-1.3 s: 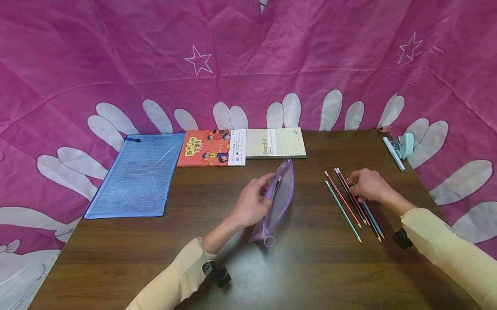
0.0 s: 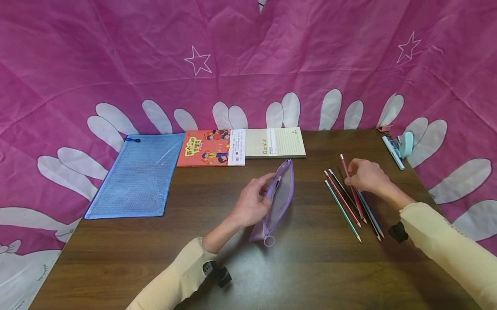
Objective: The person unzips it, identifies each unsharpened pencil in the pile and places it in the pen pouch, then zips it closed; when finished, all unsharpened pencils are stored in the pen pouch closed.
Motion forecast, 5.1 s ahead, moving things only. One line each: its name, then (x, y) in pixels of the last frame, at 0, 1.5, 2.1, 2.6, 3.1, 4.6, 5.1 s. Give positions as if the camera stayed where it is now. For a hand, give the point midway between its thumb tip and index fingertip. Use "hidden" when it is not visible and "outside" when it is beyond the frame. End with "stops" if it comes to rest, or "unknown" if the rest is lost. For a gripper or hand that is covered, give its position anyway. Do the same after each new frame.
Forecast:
purple mesh pen pouch: (276, 201) (275, 202) (274, 202) (274, 202) (272, 199) (271, 193) (279, 190)
red unsharpened pencil: (353, 189) (292, 176) (281, 190) hidden hidden hidden hidden
left hand: (269, 188) (268, 188) (268, 187) (269, 187) (267, 186) (243, 206) (241, 207)
right hand: (346, 178) (296, 167) (283, 182) (284, 186) (300, 169) (278, 191) (233, 206)

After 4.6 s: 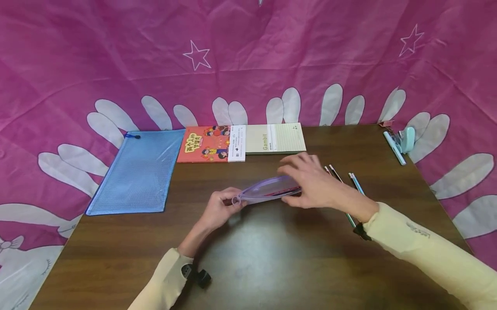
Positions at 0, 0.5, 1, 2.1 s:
purple mesh pen pouch: (271, 189) (279, 186) (281, 182) (284, 183)
right hand: (278, 188) (233, 202) (242, 194) (246, 190)

